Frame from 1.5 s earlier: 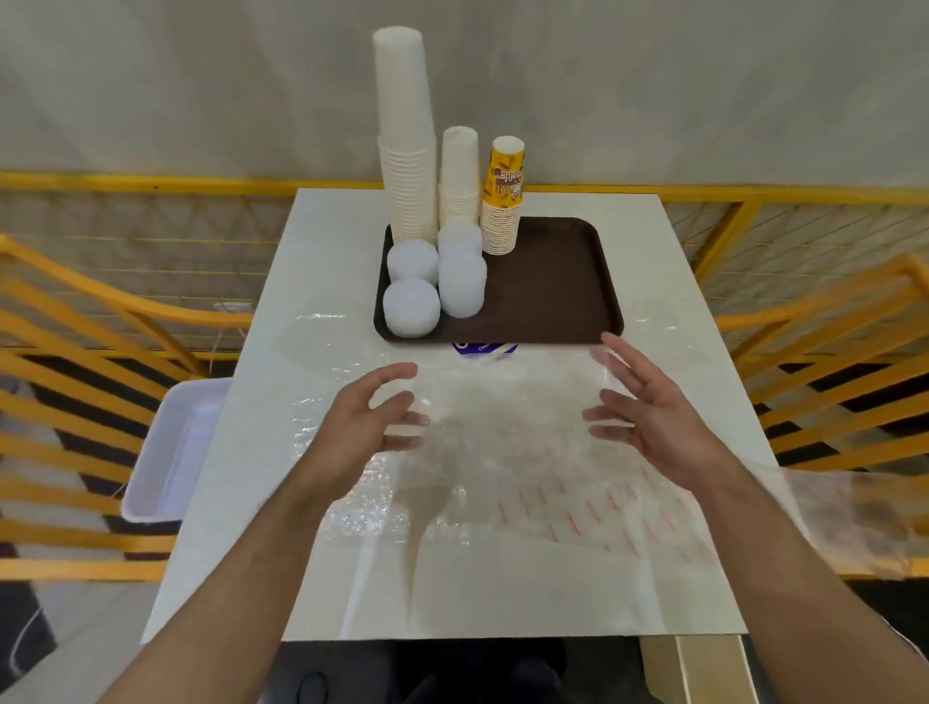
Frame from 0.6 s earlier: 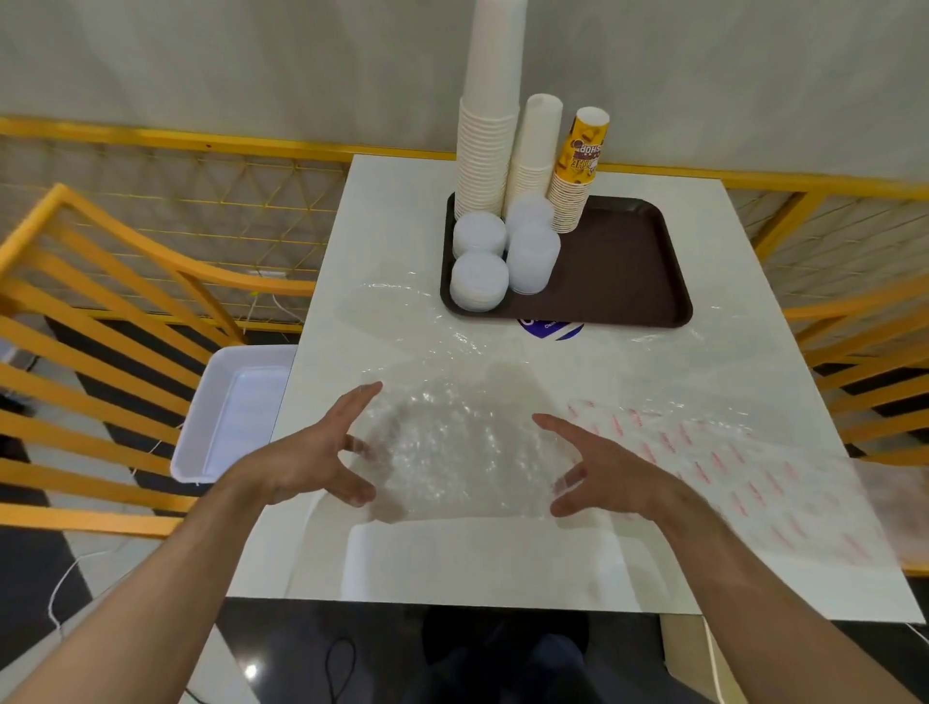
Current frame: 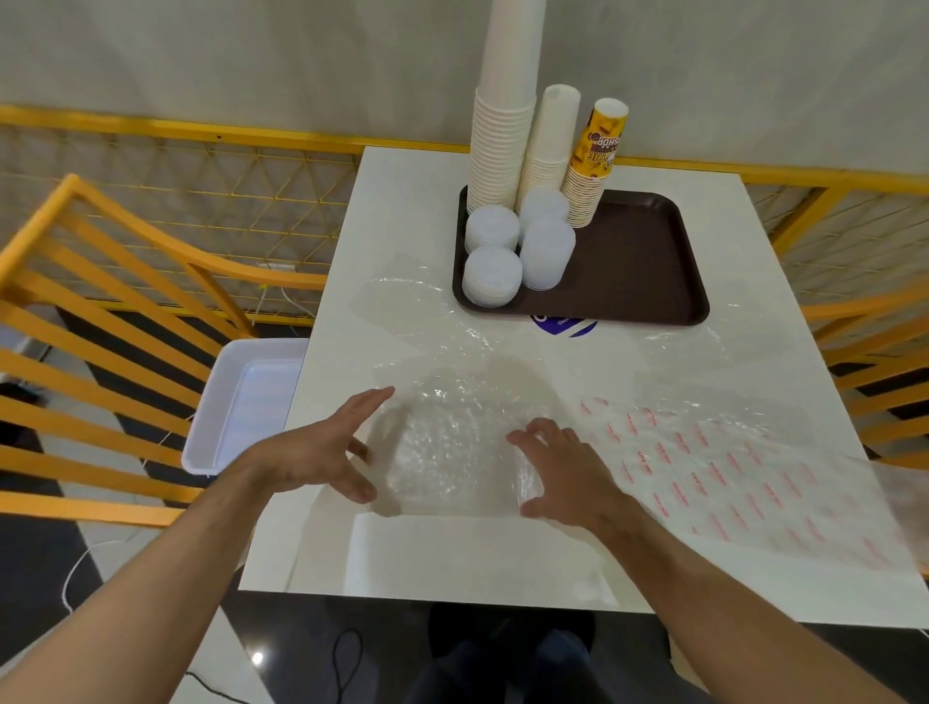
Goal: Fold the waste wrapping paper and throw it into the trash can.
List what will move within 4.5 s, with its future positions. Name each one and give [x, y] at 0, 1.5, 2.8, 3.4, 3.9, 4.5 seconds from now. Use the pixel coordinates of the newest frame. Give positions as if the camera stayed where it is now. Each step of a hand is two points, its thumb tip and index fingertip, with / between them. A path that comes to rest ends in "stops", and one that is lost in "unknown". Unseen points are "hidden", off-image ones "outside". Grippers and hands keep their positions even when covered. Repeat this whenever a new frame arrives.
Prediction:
clear plastic wrapper: [454, 450] [522, 414] [573, 286] [548, 261] [546, 280] [547, 320]
left hand: [374, 503]/[401, 395] [514, 394]/[514, 393] [533, 287]/[563, 296] [504, 302]/[527, 291] [488, 308]/[515, 292] [477, 307]/[511, 288]
right hand: [519, 506]/[510, 429] [536, 310]/[528, 296] [620, 184]/[612, 134] [593, 276]/[561, 292] [595, 294]/[561, 292] [598, 292]/[564, 292]

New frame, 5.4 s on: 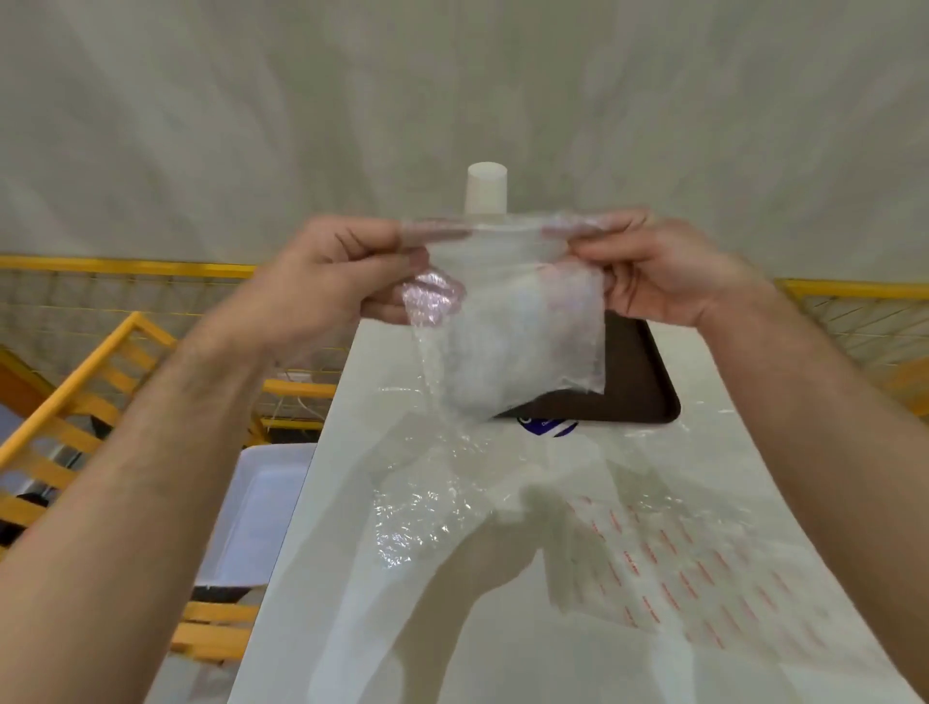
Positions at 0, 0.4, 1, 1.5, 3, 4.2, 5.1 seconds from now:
clear plastic wrapper: [508, 312] [529, 321] [544, 361] [504, 363] [522, 365] [536, 393] [546, 381]
left hand: [427, 260]/[476, 236] [382, 285]/[458, 287] [510, 338]/[511, 362] [481, 339]/[483, 363] [476, 387]/[490, 326] [449, 371]/[490, 380] [489, 395]/[506, 355]
right hand: [577, 255]/[543, 236] [568, 271]/[566, 265] [553, 282]/[531, 288] [614, 291]/[506, 319] [547, 364]/[518, 346] [566, 369]/[559, 364] [580, 361]/[583, 363]

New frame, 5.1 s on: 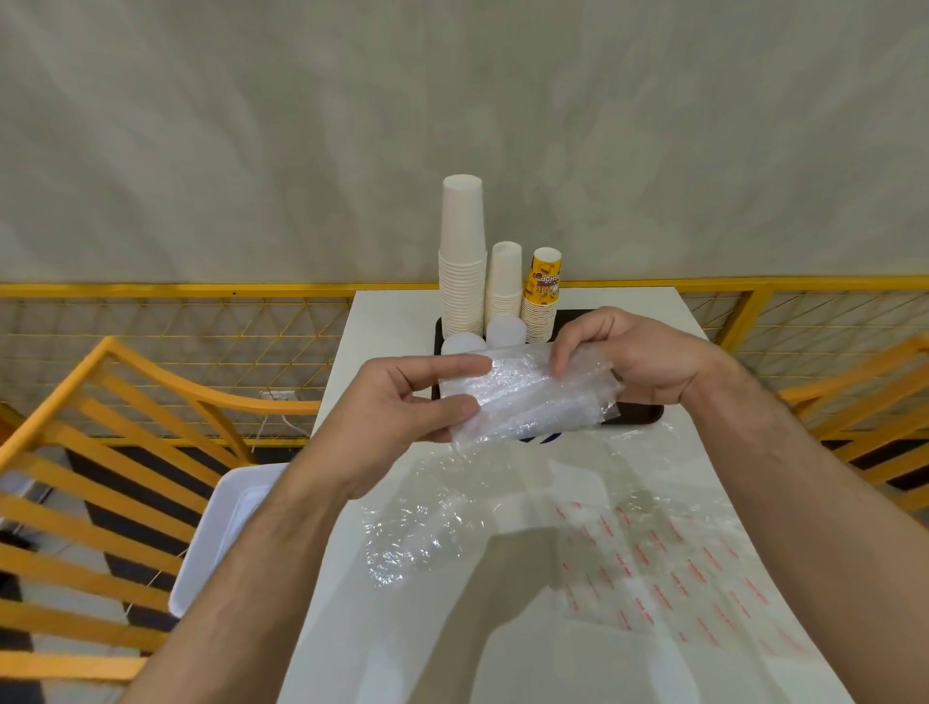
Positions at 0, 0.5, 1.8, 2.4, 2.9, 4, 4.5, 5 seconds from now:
clear plastic wrapper: [527, 392] [508, 393] outside outside outside outside hidden hidden
translucent wrapper with red print: [668, 573] [668, 573] [668, 573] [668, 573] [668, 573] [643, 545] [701, 445] [671, 393]
left hand: [471, 409]/[485, 368] [462, 408]/[496, 354] [924, 640]/outside outside/[895, 696] outside/[887, 693] [705, 657]/[678, 588] [678, 456]/[686, 477] [707, 364]/[710, 378]
right hand: [560, 370]/[561, 373] [502, 413]/[498, 401] outside outside outside [892, 555]/[882, 571] [893, 287]/[899, 327] [864, 210]/[849, 192]

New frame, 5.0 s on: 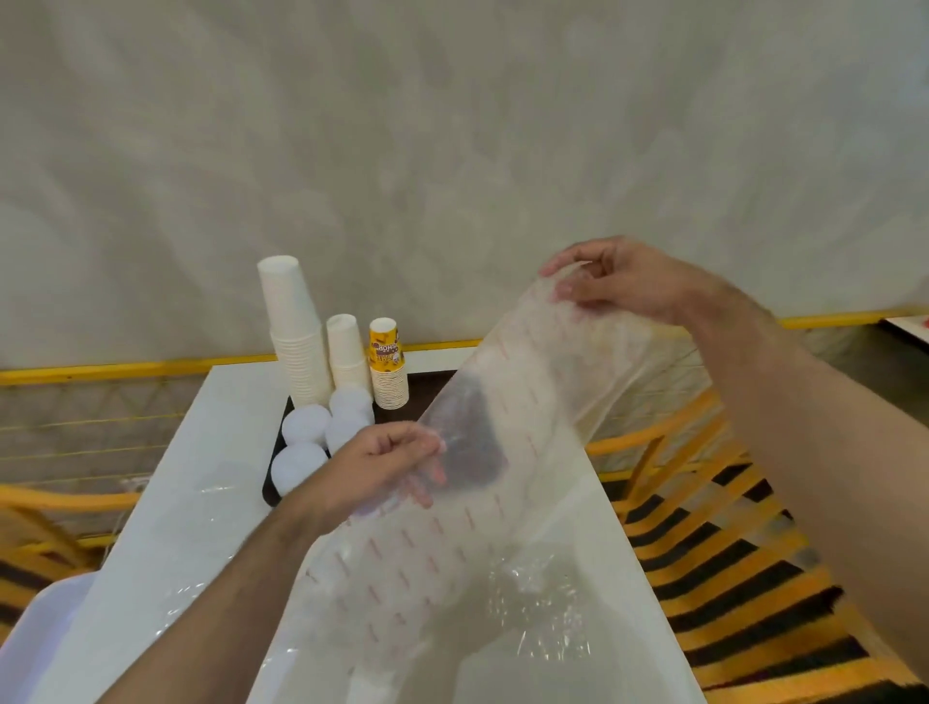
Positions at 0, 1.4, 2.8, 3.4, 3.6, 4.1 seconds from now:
translucent wrapper with red print: [472, 457] [468, 408] [401, 349] [432, 365] [435, 377] [427, 381]
left hand: [436, 441]/[449, 451] [423, 361]/[444, 345] [401, 320]/[397, 252] [409, 374]/[403, 319] [390, 389]/[414, 381] [373, 382]/[400, 368]
right hand: [558, 293]/[545, 279] [490, 352]/[460, 337] [518, 303]/[476, 288] [455, 282]/[450, 273] [480, 296]/[463, 299] [513, 310]/[492, 265]

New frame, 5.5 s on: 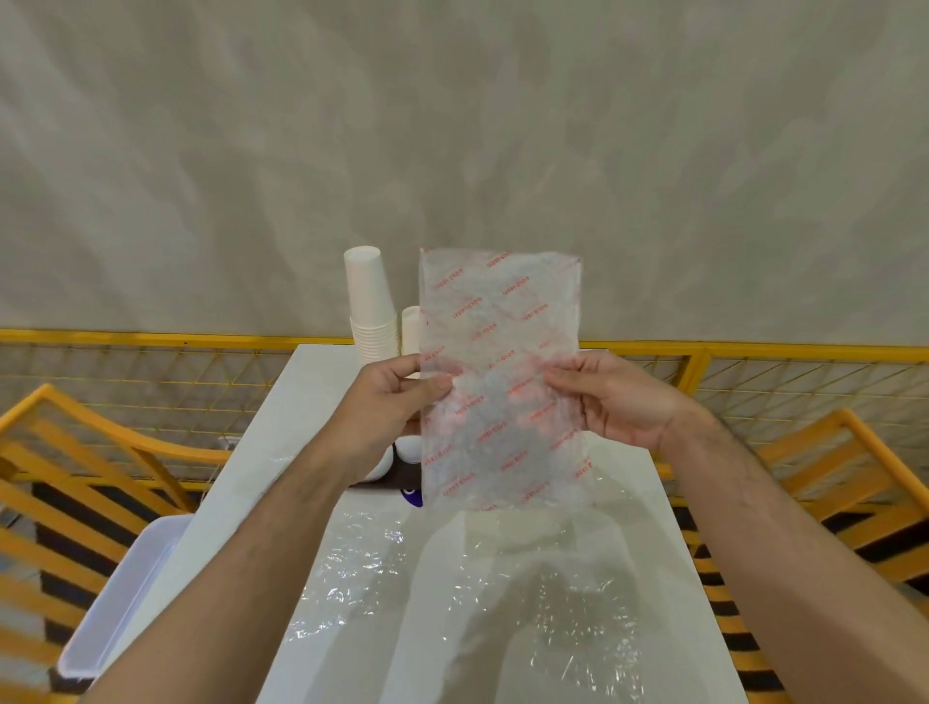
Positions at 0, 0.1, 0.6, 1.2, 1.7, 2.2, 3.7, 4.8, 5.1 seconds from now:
translucent wrapper with red print: [502, 377] [506, 379] [504, 373] [528, 418] [524, 391] [478, 382] [488, 413] [517, 427] [513, 438]
left hand: [446, 380]/[461, 368] [448, 384]/[466, 370] [441, 379]/[467, 366] [425, 385]/[456, 375] [459, 410]/[488, 371] [443, 392]/[420, 349] [452, 397]/[455, 339] [434, 417]/[465, 400] [428, 425]/[467, 429]
right hand: [543, 376]/[518, 377] [546, 377]/[520, 372] [547, 376]/[518, 361] [559, 373]/[546, 372] [551, 284]/[479, 324] [502, 378]/[479, 375] [511, 403]/[487, 401] [529, 400]/[501, 388] [529, 407]/[515, 407]

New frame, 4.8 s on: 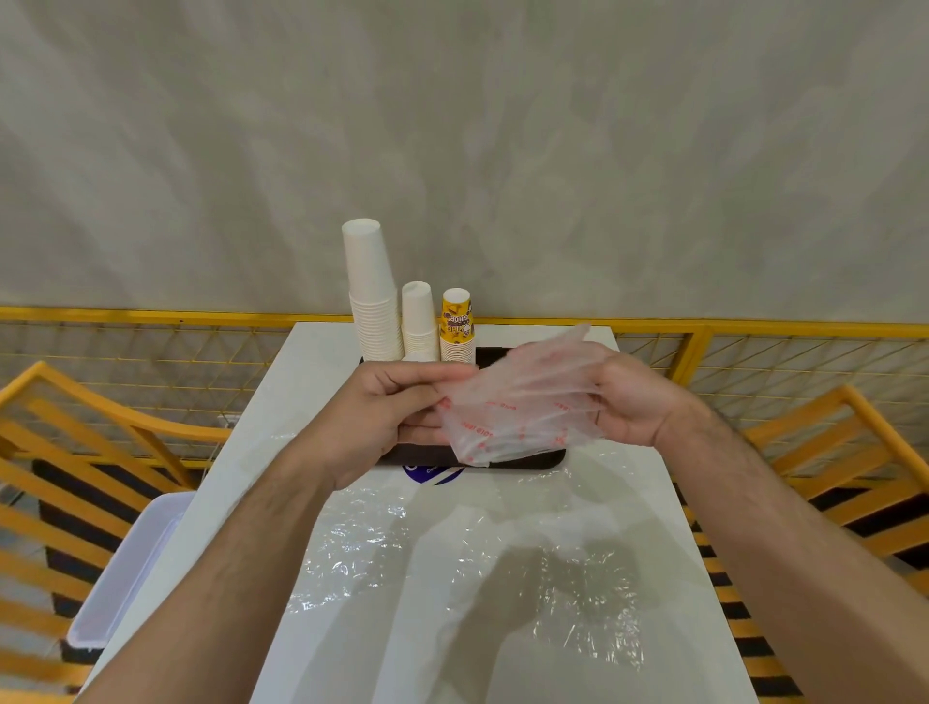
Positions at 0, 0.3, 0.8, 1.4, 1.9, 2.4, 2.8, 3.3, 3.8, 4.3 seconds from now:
translucent wrapper with red print: [523, 402] [520, 412] [515, 403] [480, 413] [483, 448] [632, 576] outside outside outside outside
left hand: [440, 391]/[472, 374] [434, 399]/[475, 401] [467, 420]/[477, 376] [433, 431]/[470, 385] [450, 484]/[462, 422] [584, 614]/[629, 539] outside outside outside outside
right hand: [536, 374]/[507, 362] [536, 382]/[522, 381] [548, 381]/[528, 375] [501, 432]/[493, 416] [525, 458]/[515, 428] [685, 621]/[667, 540] outside outside outside outside

